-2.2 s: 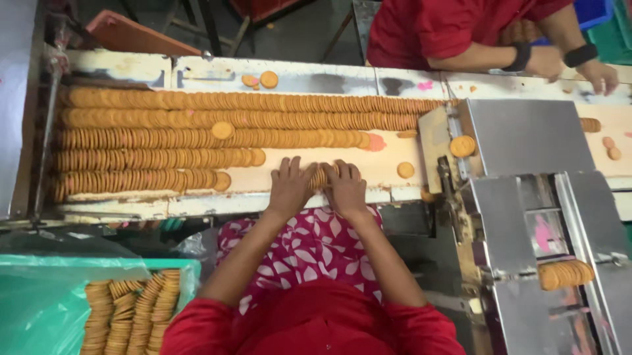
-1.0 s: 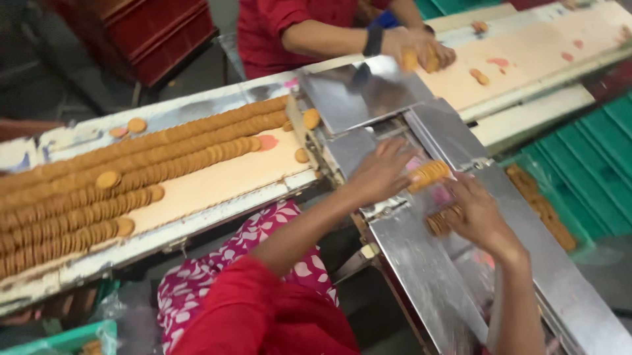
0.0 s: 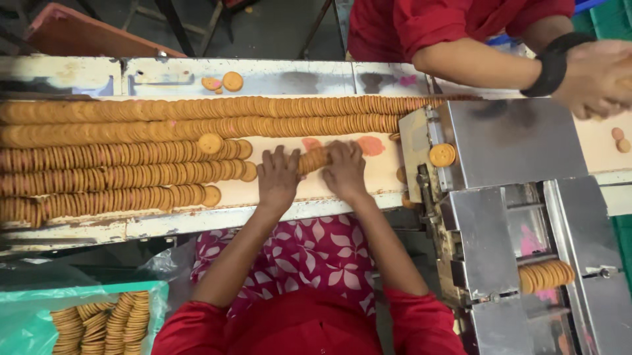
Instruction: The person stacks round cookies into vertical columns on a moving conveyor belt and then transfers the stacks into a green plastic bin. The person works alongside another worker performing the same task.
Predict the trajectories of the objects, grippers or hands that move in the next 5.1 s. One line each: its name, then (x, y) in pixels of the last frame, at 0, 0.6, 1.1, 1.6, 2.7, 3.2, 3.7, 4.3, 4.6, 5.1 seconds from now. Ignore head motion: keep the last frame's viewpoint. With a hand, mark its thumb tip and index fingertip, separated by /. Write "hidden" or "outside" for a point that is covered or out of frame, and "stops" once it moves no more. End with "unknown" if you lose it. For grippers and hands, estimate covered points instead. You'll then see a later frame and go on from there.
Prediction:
stack of round cookies: (292, 164) (322, 163) (559, 238) (589, 301) hidden hidden hidden hidden hidden hidden
stack of round cookies: (329, 156) (366, 164) outside outside hidden hidden hidden hidden hidden hidden
stack of round cookies: hidden hidden hidden hidden (125, 213) (166, 206) (127, 212) (181, 215) (193, 211) (560, 229)
stack of round cookies: hidden hidden hidden hidden (199, 197) (250, 194) (200, 199) (240, 196) (295, 183) (560, 277)
left hand: (304, 177)/(294, 148) (351, 189)/(347, 160) (569, 259)/(576, 235) (542, 321)/(562, 282) (143, 215)/(133, 197) (208, 207)/(201, 184) (142, 216)/(140, 188) (217, 215)/(204, 188) (230, 206)/(220, 183) (547, 237)/(563, 206)
right hand: (324, 171)/(326, 145) (365, 189)/(376, 157) outside/(598, 343) outside (227, 210)/(218, 180) (241, 208)/(242, 178) (206, 215)/(206, 182) (223, 213)/(220, 184) (280, 199)/(281, 165) (547, 281)/(558, 250)

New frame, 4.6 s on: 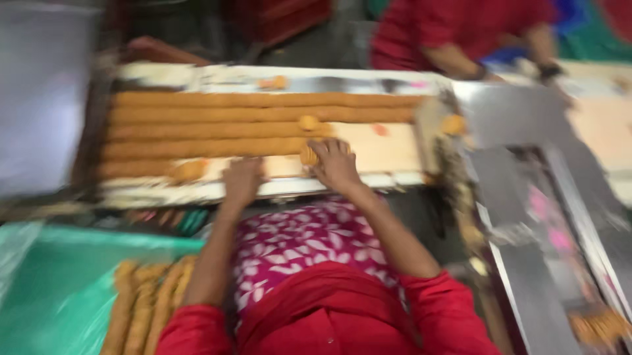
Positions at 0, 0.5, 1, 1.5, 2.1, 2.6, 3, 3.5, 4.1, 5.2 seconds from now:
stack of round cookies: (245, 173) (547, 171) (598, 222) (594, 288) hidden hidden hidden hidden hidden hidden
stack of round cookies: (324, 152) (562, 225) (597, 270) (597, 270) hidden hidden hidden hidden hidden hidden
stack of round cookies: hidden hidden hidden (268, 154) (261, 146) (287, 148) (296, 160) (561, 168) (619, 203) hidden
stack of round cookies: hidden hidden hidden (324, 151) (306, 139) (323, 150) (367, 143) (592, 222) (600, 247) hidden
left hand: (270, 179)/(264, 160) (542, 187)/(552, 158) (565, 238)/(576, 202) (397, 242)/(404, 230) (255, 162)/(258, 147) (305, 169)/(297, 144) (312, 167)/(307, 148) (529, 181)/(535, 155) (560, 212)/(571, 177) (390, 194)/(388, 189)
right hand: (312, 168)/(313, 139) (551, 232)/(556, 200) outside (389, 159)/(384, 154) (308, 163)/(315, 137) (315, 170)/(313, 147) (360, 156)/(366, 129) (567, 230)/(580, 204) outside (402, 139)/(399, 136)

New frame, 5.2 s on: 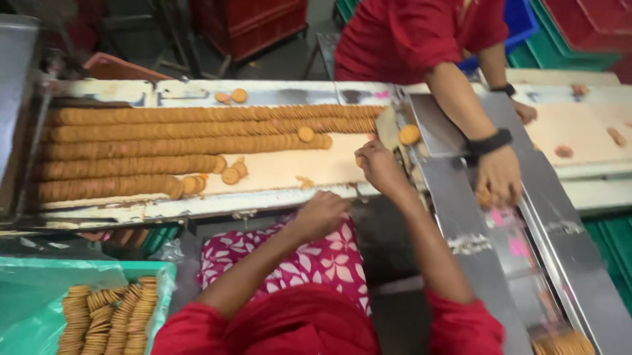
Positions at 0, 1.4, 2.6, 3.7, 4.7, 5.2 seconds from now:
stack of round cookies: (259, 144) (271, 161) (505, 181) hidden hidden hidden
stack of round cookies: (304, 142) (301, 156) (559, 244) hidden hidden hidden
stack of round cookies: hidden hidden hidden hidden (289, 204) (276, 240)
left hand: (350, 218)/(349, 212) (287, 174)/(282, 149) (498, 197)/(506, 172) (291, 251)/(291, 235) (276, 200)/(287, 198) (267, 222)/(287, 226)
right hand: (363, 162)/(360, 158) (292, 173)/(293, 149) (517, 248)/(525, 224) (310, 164)/(307, 163) (315, 201)/(321, 188) (359, 202)/(358, 192)

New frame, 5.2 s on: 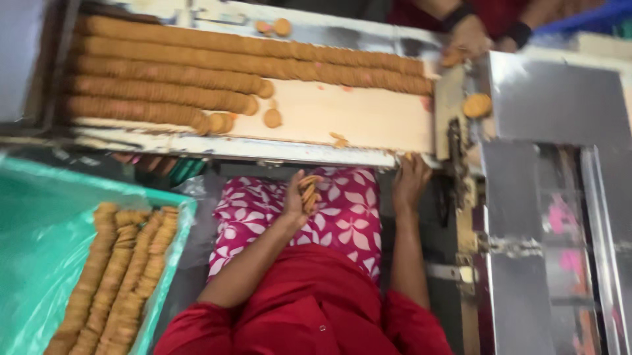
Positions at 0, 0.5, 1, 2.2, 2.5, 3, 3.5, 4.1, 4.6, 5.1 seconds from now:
stack of round cookies: (309, 192) (251, 184) (203, 190) (569, 156) (631, 242) outside outside hidden hidden hidden
left hand: (301, 171)/(320, 179) (248, 165)/(262, 165) (208, 179)/(213, 169) (513, 161)/(539, 133) (583, 246)/(607, 207) (382, 197)/(396, 177) (269, 129)/(276, 114) (281, 115)/(280, 94) (424, 191)/(428, 182) (429, 201)/(432, 195)
right hand: (401, 168)/(402, 157) (259, 167)/(257, 151) (213, 130)/(218, 111) (533, 160)/(549, 129) (604, 248)/(616, 219) outside (338, 170)/(338, 152) (329, 116)/(331, 103) (428, 206)/(436, 185) outside

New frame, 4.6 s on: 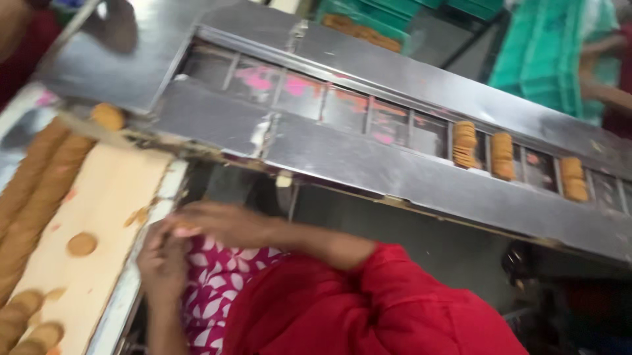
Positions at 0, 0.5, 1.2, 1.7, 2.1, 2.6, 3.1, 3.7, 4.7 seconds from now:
left hand: (181, 233)/(177, 221) (195, 229)/(192, 221) outside/(167, 353) outside outside outside outside outside outside
right hand: (199, 232)/(177, 220) (512, 120)/(505, 113) (193, 269)/(176, 248) outside outside outside outside outside outside

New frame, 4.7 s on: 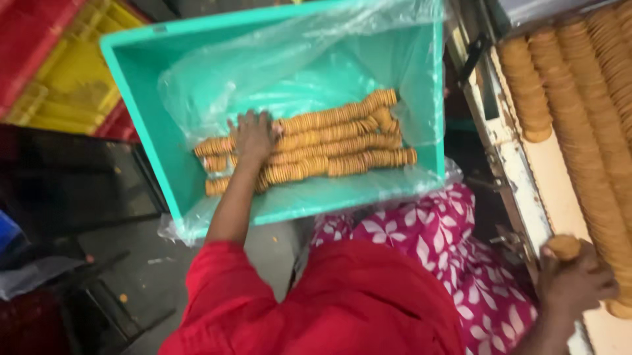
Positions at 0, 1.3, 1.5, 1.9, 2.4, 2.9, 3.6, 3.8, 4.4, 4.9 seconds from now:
stack of round cookies: (259, 131) (260, 127) (258, 136) (261, 126) (265, 121) (273, 135) stops
stack of round cookies: (566, 250) (577, 268) (579, 270) (589, 271) (595, 287) (594, 312) (596, 342) (589, 340) outside outside
stack of round cookies: hidden hidden hidden hidden hidden hidden (576, 296) (579, 298) (282, 139) (222, 144)
clear plastic bin liner: (296, 87) (296, 87) (296, 87) (296, 87) (296, 87) (296, 87) (296, 87) (296, 87) (296, 87) (319, 93)
left hand: (277, 137)/(265, 124) (252, 124)/(247, 115) (251, 135)/(235, 124) (257, 153)/(240, 136) (265, 130)/(257, 133) (551, 261)/(582, 256) (568, 327)/(605, 328) (575, 324)/(598, 328) (310, 147)/(309, 135) (246, 150)/(242, 129)
right hand: (548, 263)/(582, 257) (560, 278)/(593, 273) (558, 278)/(592, 275) (563, 276)/(604, 277) (568, 281)/(619, 287) (552, 304)/(601, 302) (568, 332)/outside (564, 333)/outside (589, 347)/(603, 343) outside/(600, 348)

